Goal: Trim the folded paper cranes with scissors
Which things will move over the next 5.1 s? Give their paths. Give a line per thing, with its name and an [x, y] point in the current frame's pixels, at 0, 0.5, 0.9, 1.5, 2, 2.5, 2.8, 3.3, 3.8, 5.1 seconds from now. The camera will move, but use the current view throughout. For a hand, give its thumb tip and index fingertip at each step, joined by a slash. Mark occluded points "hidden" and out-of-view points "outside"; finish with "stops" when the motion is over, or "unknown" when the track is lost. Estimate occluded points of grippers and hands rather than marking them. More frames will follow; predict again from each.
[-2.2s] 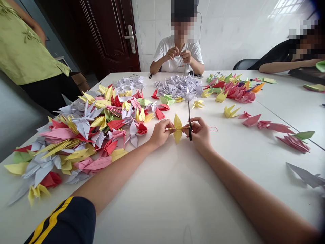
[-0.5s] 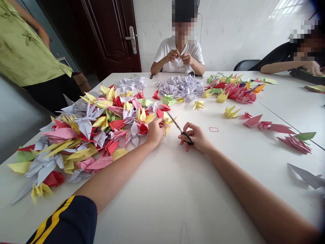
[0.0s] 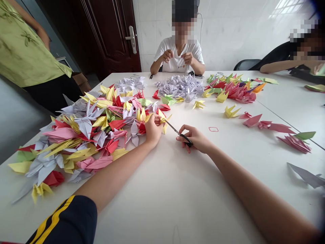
black-handled scissors: [179, 134] [179, 134] [179, 133] [182, 130] [184, 129] [206, 115] [200, 116] [194, 120] stops
yellow paper crane: [163, 121] [162, 120] [163, 120] [159, 117] [162, 115] [196, 109] [223, 105] stops
yellow paper crane: [141, 115] [141, 115] [141, 115] [141, 115] [141, 115] [141, 115] [141, 115] [141, 115] [141, 114] [175, 128]
left hand: [164, 123]/[162, 119] [163, 122]/[162, 118] [164, 122]/[162, 119] [158, 113]/[156, 116] [161, 113]/[159, 116] [156, 112]/[156, 116] [161, 115]/[160, 118] [168, 125]/[170, 125] [159, 121]/[153, 107] [169, 125]/[177, 121]
right hand: [175, 139]/[181, 136] [175, 140]/[183, 139] [176, 140]/[183, 138] [184, 136]/[184, 132] [185, 134]/[185, 130] [201, 114]/[203, 121] [198, 116]/[201, 122] [190, 123]/[194, 124] [190, 123]/[193, 125] [188, 128]/[190, 122]

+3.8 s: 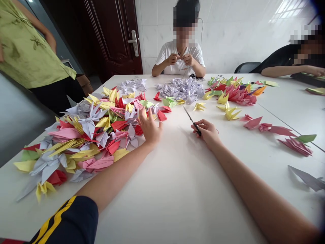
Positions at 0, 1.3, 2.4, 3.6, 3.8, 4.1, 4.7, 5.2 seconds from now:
black-handled scissors: [193, 123] [192, 121] [189, 123] [189, 135] [188, 133] [187, 134] stops
yellow paper crane: [143, 115] [176, 129] [174, 131] [166, 126] stops
left hand: [160, 122]/[155, 109] [170, 126]/[178, 122] [175, 133]/[176, 130] [170, 126]/[168, 121] stops
right hand: [190, 125]/[194, 126] [189, 130]/[190, 124] [184, 132]/[187, 126] [195, 140]/[191, 138] [191, 137]/[189, 137] [187, 138]/[189, 138] stops

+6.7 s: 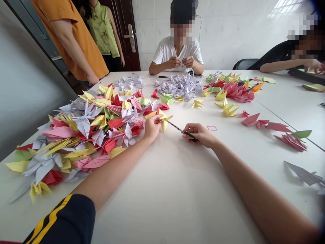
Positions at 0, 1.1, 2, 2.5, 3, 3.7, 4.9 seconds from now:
left hand: [164, 122]/[164, 115] [162, 119]/[164, 117] [163, 120]/[165, 116] [162, 120]/[164, 115] [161, 119]/[164, 115] [161, 120]/[164, 115] [158, 122]/[162, 115]

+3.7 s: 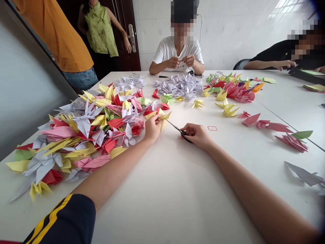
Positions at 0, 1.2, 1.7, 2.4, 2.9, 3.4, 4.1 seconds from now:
black-handled scissors: [181, 131] [179, 132] [180, 131] [186, 120] [188, 120] [194, 118] [191, 118]
yellow paper crane: [165, 119] [160, 118] [161, 119] [175, 126] [178, 127] [181, 127] [175, 126]
left hand: [161, 120]/[165, 115] [158, 122]/[162, 115] [159, 121]/[162, 114] [174, 126]/[173, 126] [177, 128]/[176, 130] [176, 128]/[175, 129] [175, 125]/[175, 126]
right hand: [179, 137]/[182, 134] [179, 138]/[181, 134] [179, 138]/[181, 134] [178, 130]/[184, 121] [181, 128]/[188, 123] [184, 127]/[191, 121] [181, 129]/[186, 123]

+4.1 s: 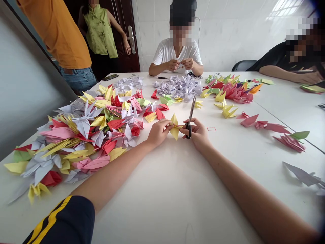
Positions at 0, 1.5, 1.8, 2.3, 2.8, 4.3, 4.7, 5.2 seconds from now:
black-handled scissors: [190, 119] [181, 129] [180, 129] [197, 117] [189, 121] stops
yellow paper crane: [175, 127] [157, 115] [158, 116] [183, 108] [214, 99] stops
yellow paper crane: hidden hidden hidden hidden hidden [125, 118] [168, 114] [174, 128]
left hand: [175, 125]/[175, 127] [156, 115]/[155, 116] [158, 117]/[158, 116] [156, 111]/[155, 115] [172, 130]/[174, 131] [120, 115]/[122, 114] [162, 111]/[161, 112] [172, 130]/[174, 132]
right hand: [181, 130]/[185, 124] [179, 133]/[183, 130] [179, 134]/[182, 131] [196, 115]/[198, 122] [187, 124]/[192, 125] [186, 125]/[190, 126] [186, 125]/[190, 125] [184, 127]/[189, 126]

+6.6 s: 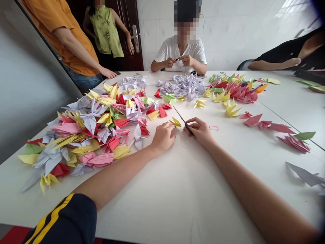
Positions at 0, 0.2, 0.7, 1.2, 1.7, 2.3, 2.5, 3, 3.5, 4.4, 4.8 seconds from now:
black-handled scissors: [185, 123] [185, 122] [185, 122] [187, 121] [184, 124] [184, 124] [185, 123] [185, 123] [190, 121] [192, 121] [187, 123]
yellow paper crane: [176, 123] [178, 124] [180, 126] [182, 127] [180, 130] [178, 133] [176, 132] [175, 130] [174, 128] [176, 130] [176, 131]
left hand: [173, 133]/[179, 128] [174, 134]/[179, 130] [176, 134]/[180, 133] [176, 136]/[182, 135] [180, 129]/[181, 127] [179, 139]/[181, 131] [177, 137]/[180, 130] [176, 132]/[179, 125] [175, 130]/[177, 128] [180, 129]/[172, 131] [180, 128]/[176, 131]
right hand: [184, 126]/[186, 124] [185, 126]/[186, 123] [184, 129]/[185, 123] [185, 130]/[186, 122] [183, 132]/[185, 124] [183, 132]/[184, 125] [183, 131]/[185, 124] [184, 131]/[185, 124] [184, 130]/[188, 124] [180, 131]/[189, 123] [178, 133]/[187, 125]

